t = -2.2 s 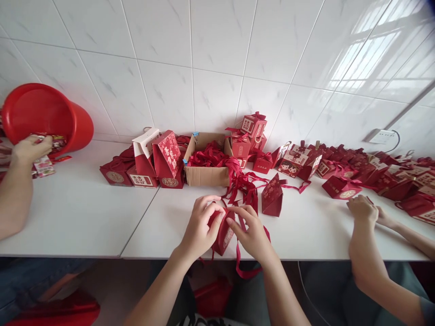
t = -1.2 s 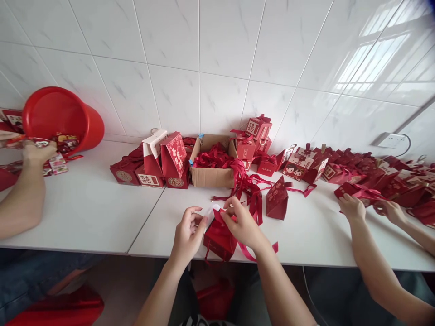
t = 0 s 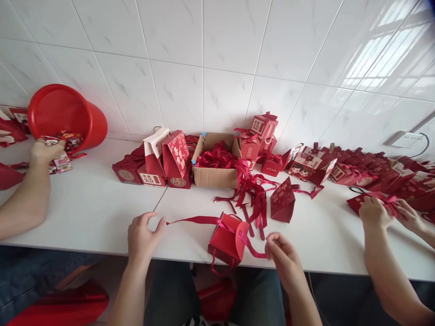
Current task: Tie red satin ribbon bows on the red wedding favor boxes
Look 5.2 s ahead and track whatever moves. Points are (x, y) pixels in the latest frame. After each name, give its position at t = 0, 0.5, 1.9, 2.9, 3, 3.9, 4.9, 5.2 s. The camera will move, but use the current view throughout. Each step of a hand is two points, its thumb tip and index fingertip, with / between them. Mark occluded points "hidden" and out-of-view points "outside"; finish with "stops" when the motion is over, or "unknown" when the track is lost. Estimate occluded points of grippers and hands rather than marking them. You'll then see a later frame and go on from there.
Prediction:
right hand: (268, 240)/(266, 245) (253, 255)/(243, 252) (248, 235)/(242, 234) (258, 241)/(255, 251) (251, 248)/(245, 257) (240, 267)/(241, 252) (264, 230)/(264, 230) (269, 222)/(269, 221)

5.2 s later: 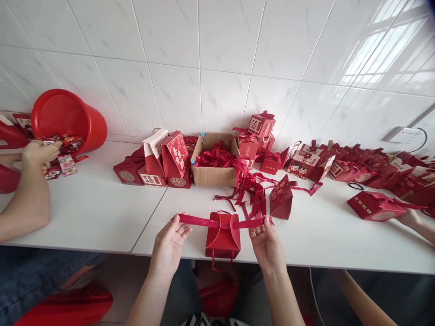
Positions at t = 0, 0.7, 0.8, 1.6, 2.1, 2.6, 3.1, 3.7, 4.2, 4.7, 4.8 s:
red satin ribbon: (223, 225) (223, 225) (224, 223) (228, 212) (237, 188) (237, 193) (232, 201) (224, 219) (224, 228) stops
left hand: (181, 216)/(182, 216) (209, 189)/(213, 185) (216, 186)/(219, 185) (225, 179)/(232, 178) (243, 191)/(232, 188) (238, 196)/(226, 196) (225, 196)/(227, 187) (166, 210)/(168, 198) (201, 223)/(199, 217) (220, 225)/(216, 213) (220, 226)/(215, 213)
right hand: (266, 218)/(266, 218) (266, 186)/(262, 193) (263, 184)/(260, 191) (262, 173)/(255, 181) (246, 182)/(239, 182) (242, 192)/(236, 198) (242, 206)/(235, 206) (286, 218)/(282, 224) (259, 227)/(258, 221) (230, 236)/(238, 232) (229, 236)/(237, 233)

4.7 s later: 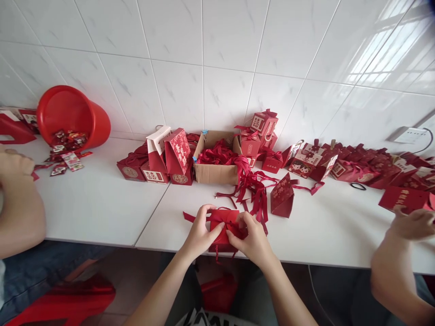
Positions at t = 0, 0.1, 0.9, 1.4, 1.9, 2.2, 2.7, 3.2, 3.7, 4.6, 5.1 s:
red satin ribbon: (224, 226) (224, 226) (225, 224) (225, 227) (228, 227) (230, 221) (228, 222) (221, 216) (225, 227) (221, 235) (221, 231)
left hand: (221, 221)/(217, 210) (221, 222)/(216, 209) (221, 226)/(211, 230) (220, 227)/(201, 230) (218, 227)/(213, 216) (232, 223)/(229, 218) (217, 215)/(212, 218) (227, 213)/(220, 213) (222, 242)/(219, 243) (223, 214)/(220, 218) (221, 223)/(221, 217)
right hand: (231, 232)/(239, 228) (230, 232)/(238, 229) (233, 227)/(242, 228) (234, 231)/(250, 234) (246, 230)/(244, 235) (234, 228)/(230, 218) (230, 224)/(226, 226) (225, 228)/(224, 220) (228, 222)/(226, 223) (227, 224)/(224, 221) (225, 225)/(226, 224)

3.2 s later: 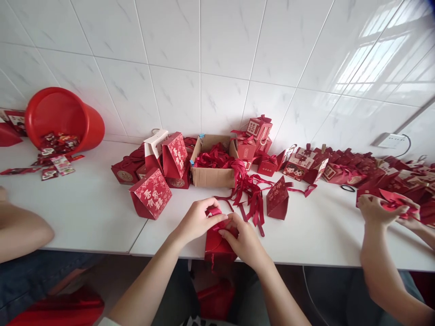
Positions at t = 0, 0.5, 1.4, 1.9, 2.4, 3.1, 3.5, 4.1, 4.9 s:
red satin ribbon: (219, 219) (223, 230) (219, 238) (219, 234) (219, 237) (219, 240) (223, 241) stops
left hand: (225, 215)/(218, 216) (220, 245)/(217, 246) (221, 217)/(218, 221) (219, 226)/(219, 220) (219, 229)/(222, 220) (220, 231)/(223, 223) (217, 229)/(221, 231) (219, 230)/(225, 230) (218, 231)/(224, 235)
right hand: (223, 231)/(222, 223) (226, 225)/(224, 226) (225, 226)/(222, 224) (223, 228)/(224, 227) (223, 229)/(222, 227) (225, 231)/(223, 229) (231, 229)/(227, 224) (233, 230)/(228, 231) (234, 228)/(226, 219)

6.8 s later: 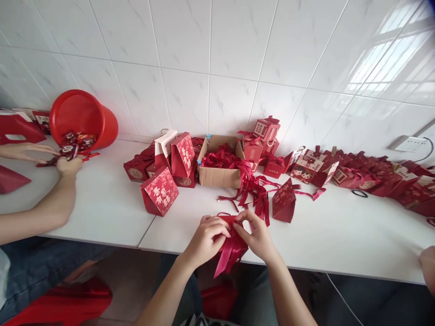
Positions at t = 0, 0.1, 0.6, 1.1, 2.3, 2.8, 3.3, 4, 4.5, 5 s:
left hand: (223, 232)/(228, 240) (223, 232)/(228, 240) (223, 230)/(228, 238) (222, 245)/(215, 250) (202, 231)/(209, 237) (197, 233)/(207, 233) (199, 240)/(208, 239) (189, 248)/(199, 249) (181, 259)/(186, 271) (221, 231)/(219, 231)
right hand: (235, 224)/(237, 223) (237, 222)/(238, 220) (236, 224)/(239, 224) (239, 224)/(235, 212) (242, 228)/(238, 223) (235, 223)/(237, 229) (233, 224)/(234, 227) (233, 223)/(233, 225) stops

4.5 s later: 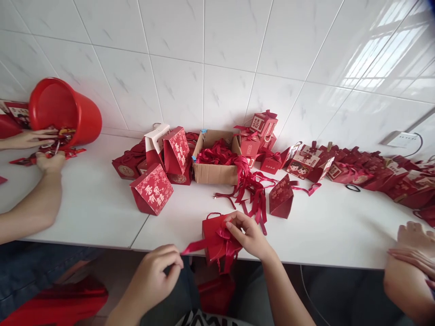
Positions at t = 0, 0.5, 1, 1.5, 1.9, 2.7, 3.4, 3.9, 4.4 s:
left hand: (177, 261)/(182, 274) (218, 231)/(217, 230) (220, 222)/(221, 225) (216, 224)/(217, 227) (213, 223)/(213, 226) (214, 217)/(213, 220) (215, 212)/(213, 219) (216, 213)/(214, 219) (212, 216)/(213, 220)
right hand: (227, 224)/(226, 226) (230, 224)/(228, 223) (230, 229)/(229, 229) (230, 233)/(226, 232) (233, 235)/(226, 231) (233, 236)/(220, 234) (237, 239)/(222, 249) (240, 242)/(221, 254) (245, 227)/(236, 225)

